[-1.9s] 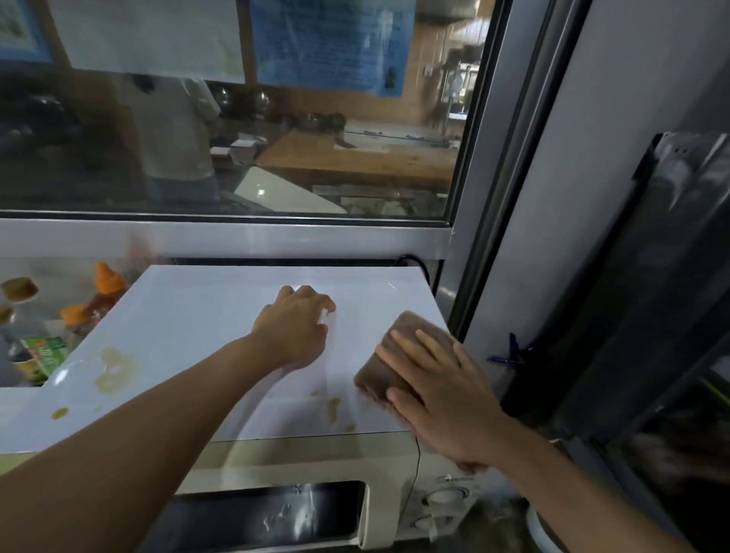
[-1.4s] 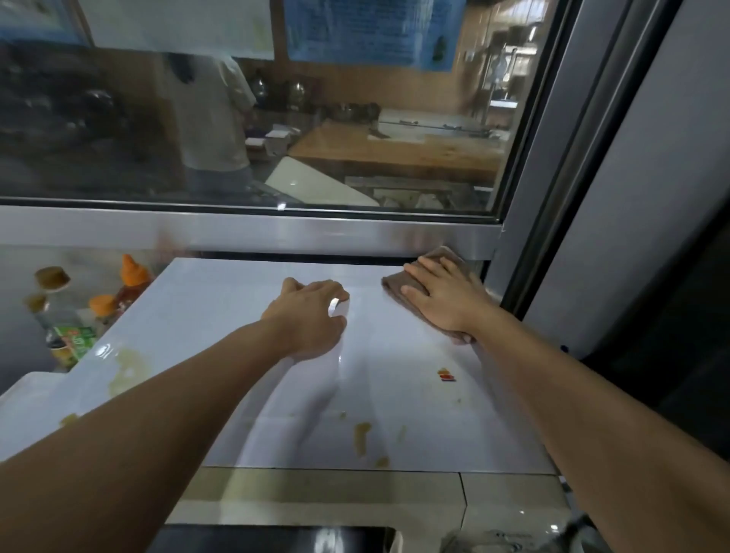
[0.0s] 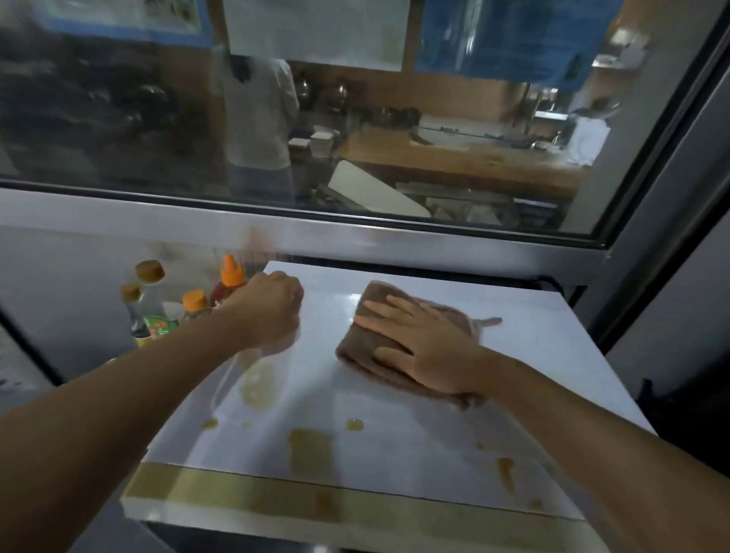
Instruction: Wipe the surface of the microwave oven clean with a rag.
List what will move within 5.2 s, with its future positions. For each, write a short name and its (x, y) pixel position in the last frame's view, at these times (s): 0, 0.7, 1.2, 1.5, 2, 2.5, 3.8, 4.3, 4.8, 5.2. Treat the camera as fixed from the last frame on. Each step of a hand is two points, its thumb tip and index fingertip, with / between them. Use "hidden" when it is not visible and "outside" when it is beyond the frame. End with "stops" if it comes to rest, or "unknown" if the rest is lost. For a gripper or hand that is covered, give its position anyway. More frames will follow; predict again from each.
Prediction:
brown cleaning rag: (405, 341) (363, 333) (304, 319) (291, 288) (256, 371) (300, 325) (528, 432) (631, 496) (515, 504) (636, 522)
left hand: (291, 310)/(292, 308) (252, 321)/(264, 290) (236, 335)/(241, 305) (232, 339)/(232, 308) (174, 353)/(185, 319) (211, 395)/(214, 348) (341, 435)/(353, 405) (336, 441)/(342, 414) (308, 452)/(314, 425) (225, 461)/(251, 438)
right hand: (373, 345)/(355, 310) (334, 339)/(318, 305) (277, 329)/(260, 296) (264, 275)/(256, 266) (217, 385)/(188, 358) (266, 326)/(260, 297) (484, 427)/(477, 374) (626, 491)/(594, 420) (466, 543)/(447, 452) outside/(579, 473)

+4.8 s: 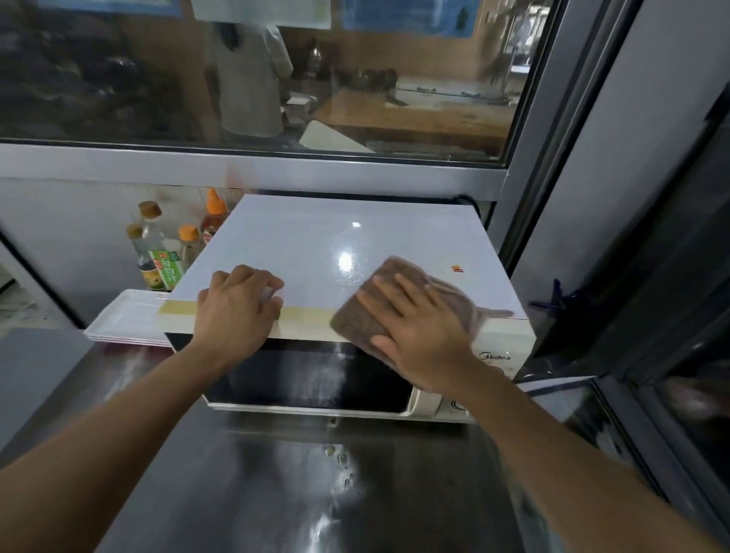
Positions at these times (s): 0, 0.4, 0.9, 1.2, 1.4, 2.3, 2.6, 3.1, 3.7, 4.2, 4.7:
brown cleaning rag: (401, 310) (472, 313) (283, 300) (368, 307) (315, 307) (386, 312) (389, 312) (488, 322) (473, 277) (453, 230) (463, 248)
left hand: (272, 293)/(277, 282) (219, 298)/(235, 288) (201, 309)/(221, 288) (155, 311)/(180, 292) (142, 303)/(171, 281) (239, 286)/(266, 269) (277, 288)/(295, 282) (388, 280)/(403, 268) (416, 248)/(424, 236) (418, 233)/(421, 221) (417, 232)/(419, 220)
right hand: (371, 333)/(361, 286) (448, 329)/(450, 299) (255, 335)/(262, 292) (339, 325)/(349, 293) (281, 327)/(290, 290) (360, 333)/(364, 297) (355, 334)/(363, 293) (488, 318)/(491, 284) (469, 256)/(479, 233) (456, 214)/(459, 207) (465, 231)/(464, 229)

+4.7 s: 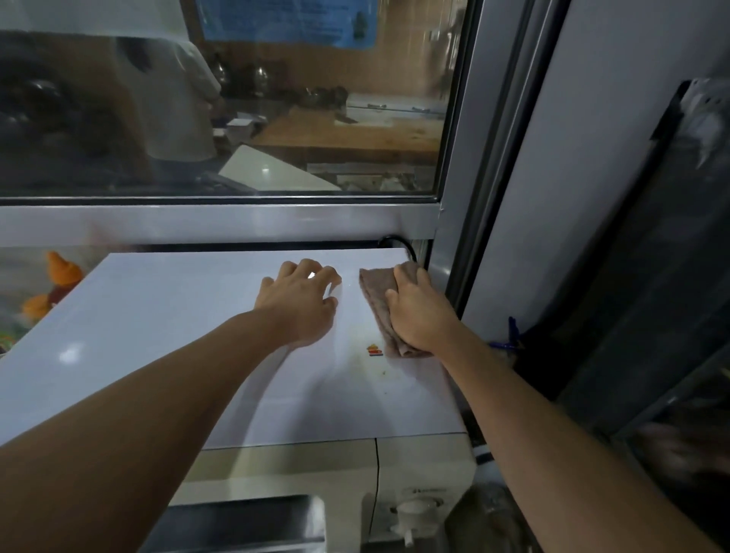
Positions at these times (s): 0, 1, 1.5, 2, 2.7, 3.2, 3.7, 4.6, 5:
brown cleaning rag: (392, 308) (356, 384) (186, 369) (92, 378) (306, 314) (372, 314) (391, 267) (265, 272) (352, 268)
left hand: (332, 293)/(337, 274) (302, 336)/(313, 336) (131, 220)/(183, 239) outside (242, 287)/(245, 282) (296, 287)/(321, 265) (290, 268)/(308, 256) (204, 273)/(223, 261) (146, 271)/(160, 259)
right hand: (391, 288)/(393, 281) (384, 338)/(353, 266) (259, 376)/(321, 274) (159, 354)/(193, 258) (357, 304)/(319, 282) (369, 291)/(367, 277) (390, 254)/(391, 240) (256, 264)/(251, 251) (342, 253)/(343, 248)

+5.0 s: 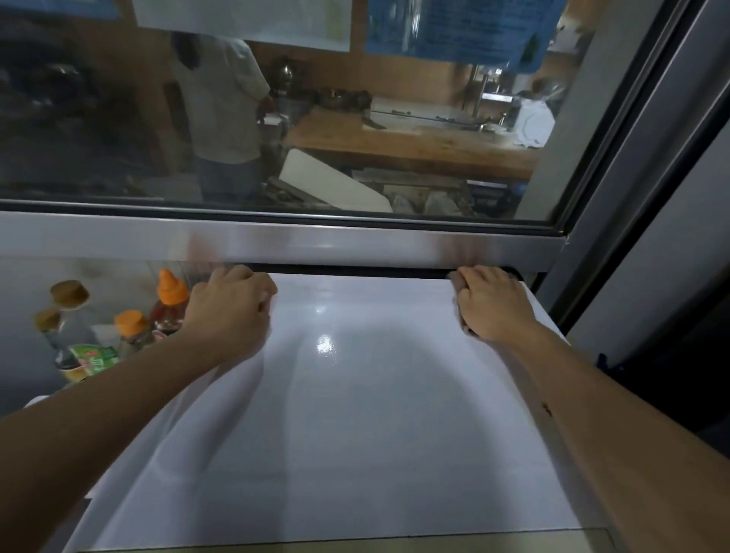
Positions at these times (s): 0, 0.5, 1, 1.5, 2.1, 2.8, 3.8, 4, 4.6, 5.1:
brown cleaning rag: (470, 301) (324, 301) (283, 297) (230, 300) (163, 397) (262, 407) (457, 392) (507, 391) (602, 439) (584, 485)
left hand: (266, 296)/(275, 282) (240, 309)/(250, 290) (215, 339)/(222, 308) (187, 359)/(182, 321) (110, 371)/(116, 324) (177, 387)/(193, 345) (349, 390)/(362, 362) (423, 404)/(435, 371) (420, 412)/(435, 381) (358, 480)/(374, 430)
right hand: (464, 285)/(455, 277) (321, 292)/(312, 265) (280, 290)/(272, 265) (228, 298)/(212, 275) (159, 394)/(128, 412) (273, 412)/(232, 379) (466, 405)/(429, 361) (516, 398)/(478, 356) (639, 465)/(571, 392) (587, 524)/(546, 413)

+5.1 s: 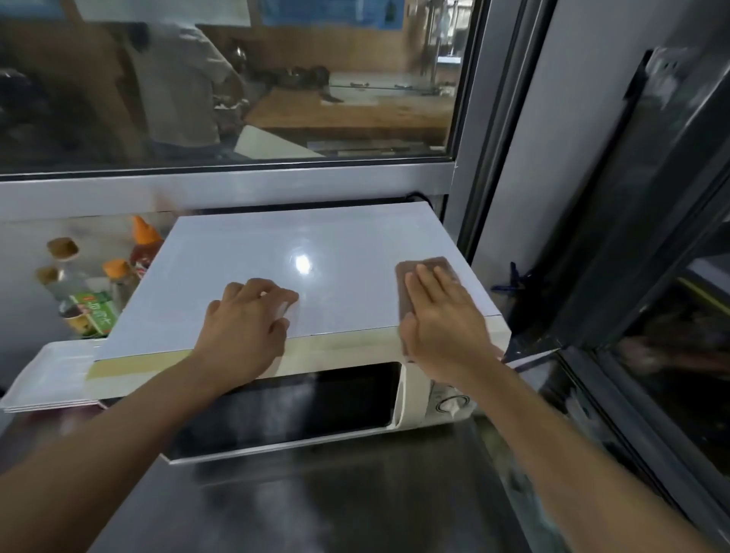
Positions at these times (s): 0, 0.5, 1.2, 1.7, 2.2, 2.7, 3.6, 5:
brown cleaning rag: (424, 299) (411, 319) (315, 330) (166, 340) (144, 344) (144, 289) (245, 336) (497, 319)
left hand: (281, 315)/(293, 290) (238, 323)/(250, 298) (149, 343)/(157, 316) (100, 363)/(108, 313) (34, 371)/(38, 326) (40, 371)/(41, 326) (81, 385)/(108, 339) (358, 381)/(375, 333)
right hand: (412, 308)/(412, 269) (407, 357)/(400, 285) (303, 376)/(302, 293) (136, 389)/(151, 312) (117, 402)/(130, 319) (113, 298)/(131, 278) (233, 382)/(238, 312) (487, 346)/(492, 294)

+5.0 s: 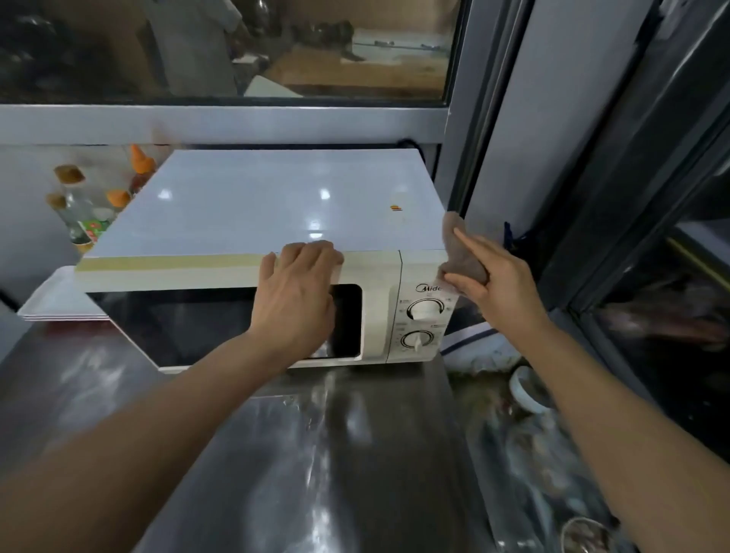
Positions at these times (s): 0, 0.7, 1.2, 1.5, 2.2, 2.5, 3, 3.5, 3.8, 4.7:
brown cleaning rag: (459, 253) (454, 279) (399, 303) (397, 311) (413, 308) (453, 306) (450, 331) (430, 335) (418, 335) (393, 348)
left hand: (317, 297)/(337, 256) (316, 315)/(337, 259) (312, 312)/(333, 261) (315, 314)/(334, 262) (312, 316)/(334, 264) (313, 315)/(335, 260) (337, 315)/(336, 260) (356, 321)/(338, 256) (357, 319)/(341, 256) (347, 318)/(341, 255)
right hand: (446, 278)/(457, 229) (438, 308)/(457, 265) (385, 325)/(397, 289) (391, 329)/(397, 300) (407, 324)/(402, 304) (442, 330)/(437, 306) (446, 345)/(457, 318) (425, 361)/(422, 330) (416, 362)/(411, 332) (383, 369)/(398, 328)

